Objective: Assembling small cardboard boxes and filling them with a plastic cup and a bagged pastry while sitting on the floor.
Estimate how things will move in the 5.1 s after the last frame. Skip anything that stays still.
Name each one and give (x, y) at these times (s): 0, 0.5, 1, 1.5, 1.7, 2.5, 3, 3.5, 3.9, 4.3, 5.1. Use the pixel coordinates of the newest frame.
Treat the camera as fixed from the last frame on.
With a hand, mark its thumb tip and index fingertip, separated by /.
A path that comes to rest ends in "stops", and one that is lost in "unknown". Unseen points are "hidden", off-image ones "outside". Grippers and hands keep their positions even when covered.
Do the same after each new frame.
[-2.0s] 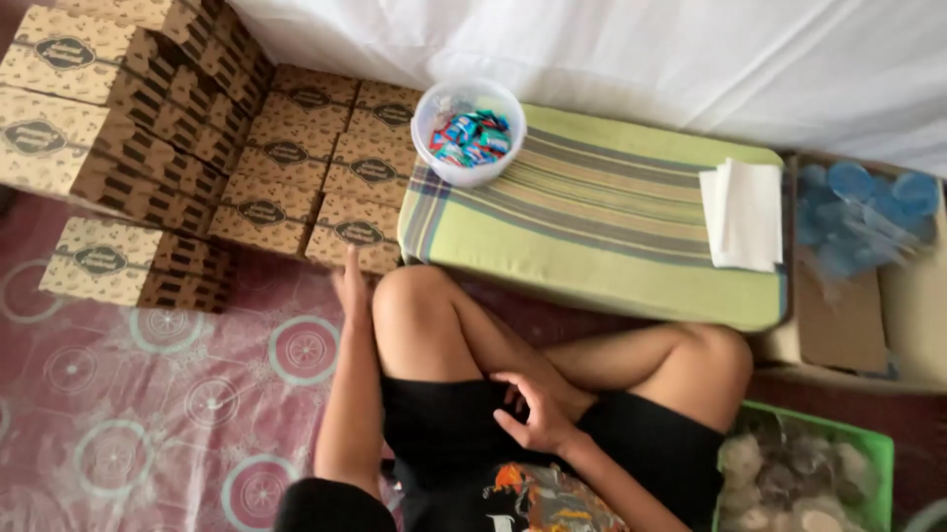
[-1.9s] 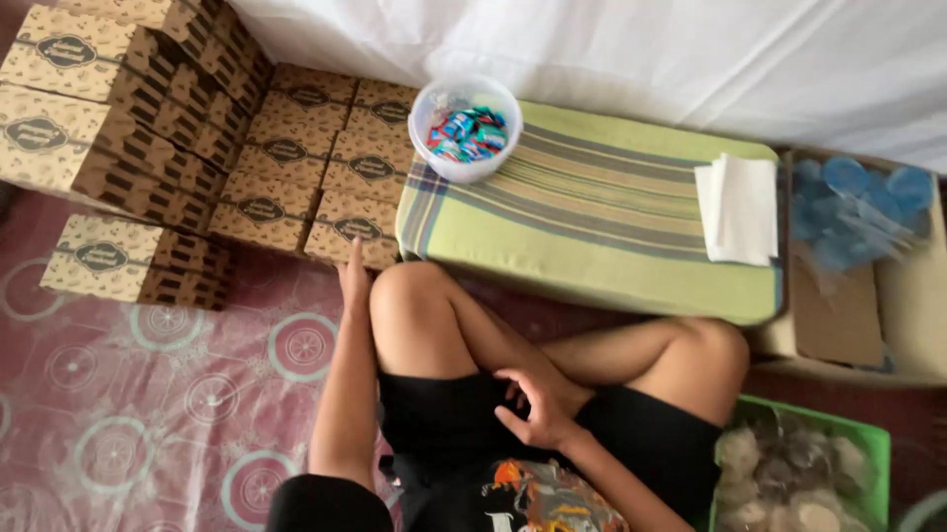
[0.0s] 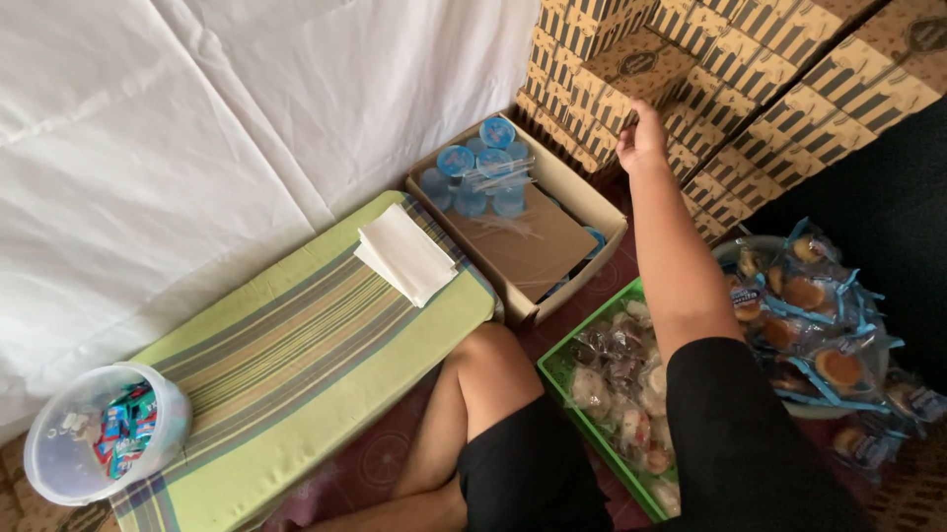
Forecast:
patterned cardboard snack box: (633, 80) (633, 91) (391, 333) (340, 390) (340, 390) (356, 388) (317, 379) (305, 378) stops
white paper napkin: (410, 253) (410, 253) (410, 253) (410, 253) (410, 253) (410, 253) (410, 253) (410, 253) (383, 253) (355, 352) (389, 492)
right hand: (633, 93)/(638, 115) (628, 127)/(618, 128) (405, 396)/(416, 372) (416, 418)/(425, 372) (422, 385)/(426, 329) (417, 386)/(418, 339) (400, 408)/(388, 373) (429, 279)/(442, 243) (443, 252)/(447, 236) (428, 322)/(427, 320) (474, 406)/(461, 399)

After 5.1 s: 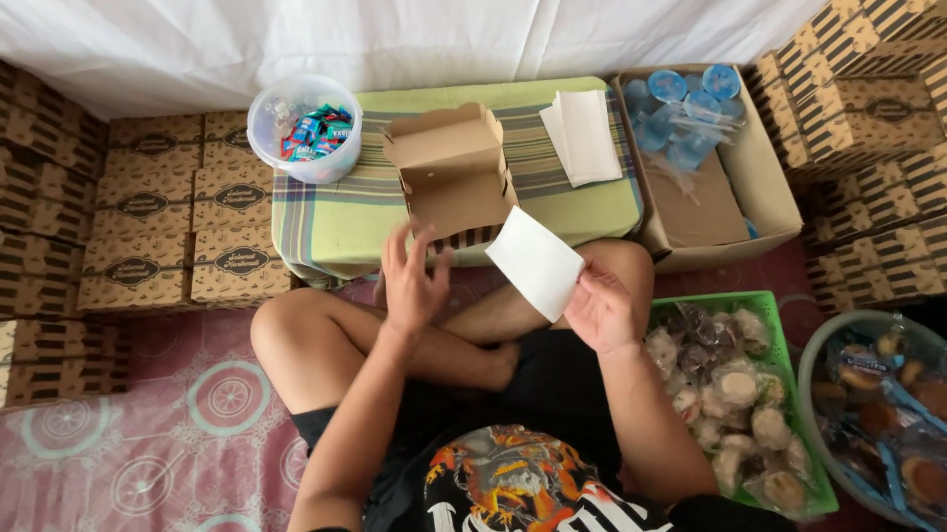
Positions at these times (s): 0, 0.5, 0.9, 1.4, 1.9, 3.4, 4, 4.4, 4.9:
white paper napkin: (536, 262) (492, 271) (509, 305) (507, 306) (506, 321) (503, 320) (522, 296) (517, 314) (515, 311)
left hand: (453, 256)/(439, 232) (484, 294)/(485, 298) (488, 325)/(491, 320) (495, 318)/(476, 273) (509, 304)/(514, 275) (501, 300)/(499, 254) (469, 302)/(444, 239) (499, 307)/(476, 268) (508, 315)/(494, 271)
right hand: (584, 276)/(577, 264) (536, 301)/(535, 283) (532, 308)/(528, 300) (534, 299)/(536, 298) (511, 306)/(514, 302) (509, 305)/(517, 301) (553, 294)/(554, 290) (551, 311)/(551, 284) (516, 294)/(519, 298)

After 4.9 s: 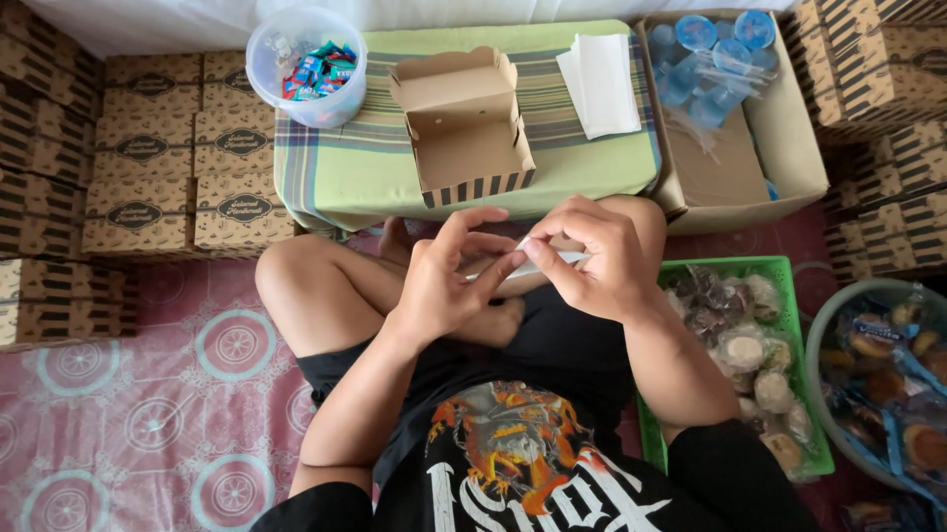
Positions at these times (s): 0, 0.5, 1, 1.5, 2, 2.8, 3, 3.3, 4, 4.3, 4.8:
white paper napkin: (525, 263) (557, 251) (555, 223) (548, 222) (518, 264) (512, 266) (532, 268) (543, 254) (520, 225) (505, 239) (513, 237)
left hand: (520, 264)/(507, 216) (496, 271)/(488, 237) (475, 260)/(451, 197) (495, 228)/(465, 175) (512, 263)/(506, 214) (513, 259)/(502, 223) (503, 252)/(496, 219) (494, 269)/(462, 193) (481, 238)/(464, 202) (504, 270)/(500, 226) (499, 261)/(490, 241)
right hand: (530, 240)/(532, 245) (586, 216)/(590, 222) (638, 205)/(628, 203) (644, 206)/(632, 207) (522, 257)/(528, 240) (525, 248)/(528, 254) (541, 241)/(547, 243) (560, 226)/(563, 228) (533, 243)/(544, 238) (508, 273)/(524, 252) (545, 214)/(552, 218)

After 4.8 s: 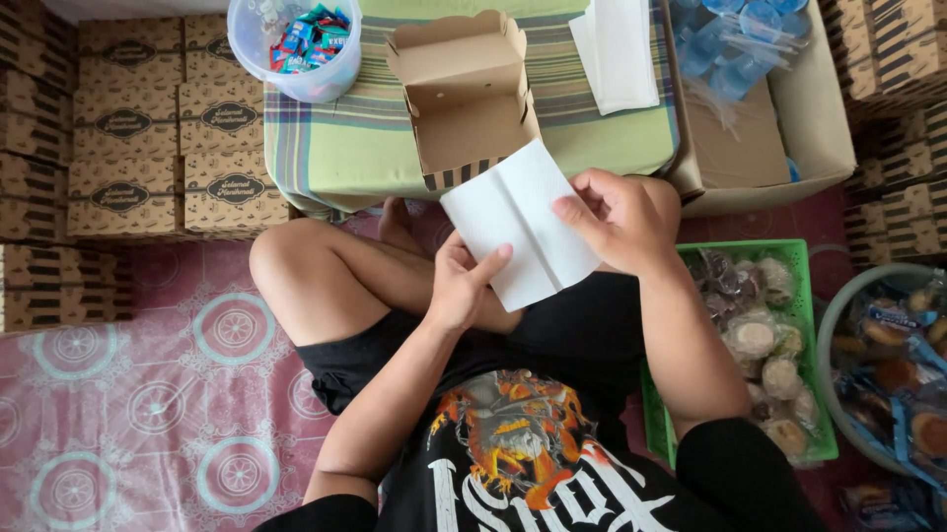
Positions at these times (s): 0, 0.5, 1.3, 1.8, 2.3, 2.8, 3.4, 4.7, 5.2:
white paper napkin: (521, 225) (516, 184) (466, 132) (466, 114) (483, 111) (480, 128) (470, 125) (465, 121) (486, 119)
left hand: (505, 250)/(496, 227) (490, 227)/(472, 215) (429, 54)/(433, 28) (427, 71)/(426, 23) (459, 83)/(466, 19) (478, 84)/(476, 18) (434, 79)/(446, 32) (419, 59)/(430, 21) (465, 152)/(466, 112)
right hand: (556, 202)/(563, 206) (543, 135)/(547, 122) (458, 95)/(463, 42) (495, 154)/(493, 119) (458, 178)/(465, 127) (472, 183)/(486, 137) (465, 183)/(475, 131) (460, 181)/(469, 129) (467, 193)/(481, 145)

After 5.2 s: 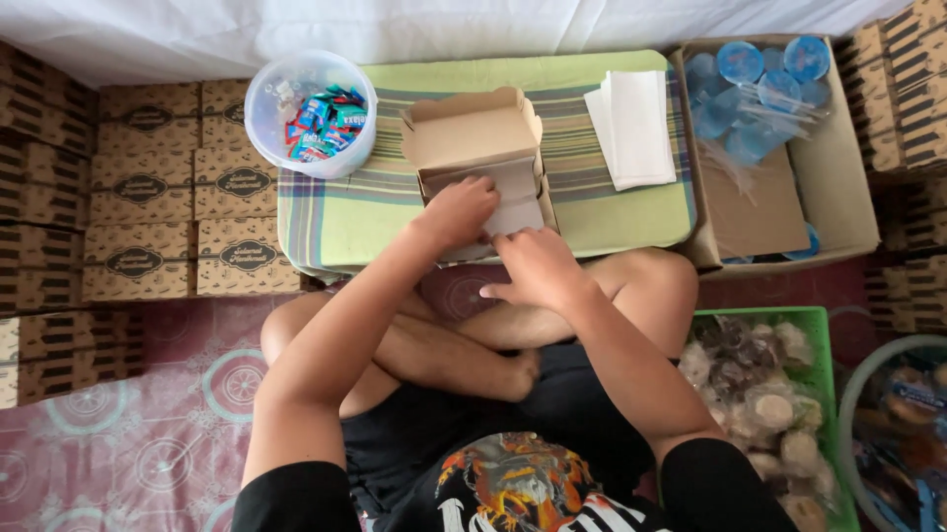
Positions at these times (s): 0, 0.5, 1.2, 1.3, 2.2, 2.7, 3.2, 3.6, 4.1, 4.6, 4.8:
plastic water cup with blue lid: (752, 142) (752, 142) (752, 142) (752, 142) (752, 142) (758, 135) (764, 155) (845, 174) (719, 225) (517, 290) (482, 294)
left hand: (485, 239)/(486, 203) (504, 223)/(519, 191) (472, 234)/(479, 203) (481, 218)/(483, 185) (477, 261)/(427, 214) (470, 250)/(432, 214) (469, 243)/(433, 210) (469, 253)/(430, 213) (472, 279)/(424, 223) (517, 313)/(514, 270) (476, 277)/(491, 266)
right hand: (488, 297)/(502, 248) (487, 292)/(507, 256) (489, 288)/(509, 244) (489, 282)/(500, 236) (601, 249)/(629, 217) (753, 139)/(788, 137) (749, 153)/(779, 144) (877, 183)/(874, 188) (709, 255)/(717, 201) (496, 317)/(556, 262) (484, 355)/(524, 260)

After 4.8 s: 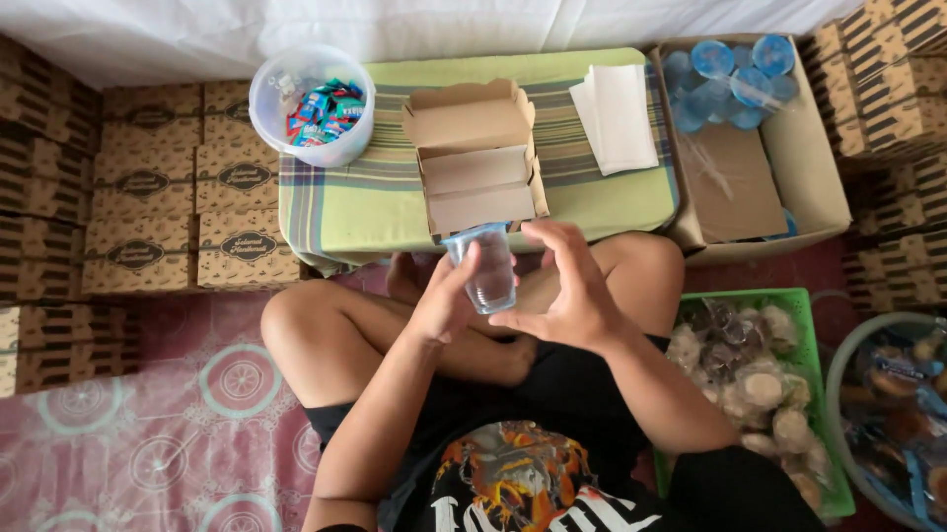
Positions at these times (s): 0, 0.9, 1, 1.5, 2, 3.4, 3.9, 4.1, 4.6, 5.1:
plastic water cup with blue lid: (485, 267) (452, 194) (449, 201) stops
thin clear straw: hidden hidden hidden hidden hidden (733, 198) (717, 149) (609, 155) (471, 150) (464, 160)
left hand: (479, 249)/(493, 242) (458, 254)/(413, 193) (457, 254)/(416, 197) (458, 246)/(419, 202) (464, 252)/(414, 200) (432, 249)/(418, 199) (432, 249)/(417, 203) (442, 248)/(418, 204) stops
right hand: (489, 320)/(527, 224) (463, 230)/(456, 154) (458, 237)/(453, 163) (452, 174)/(450, 178) (469, 181)/(457, 159) (741, 187)/(733, 157) (738, 139)/(762, 118) (649, 149)/(650, 139) (476, 149)/(472, 138) (485, 153)/(480, 157)

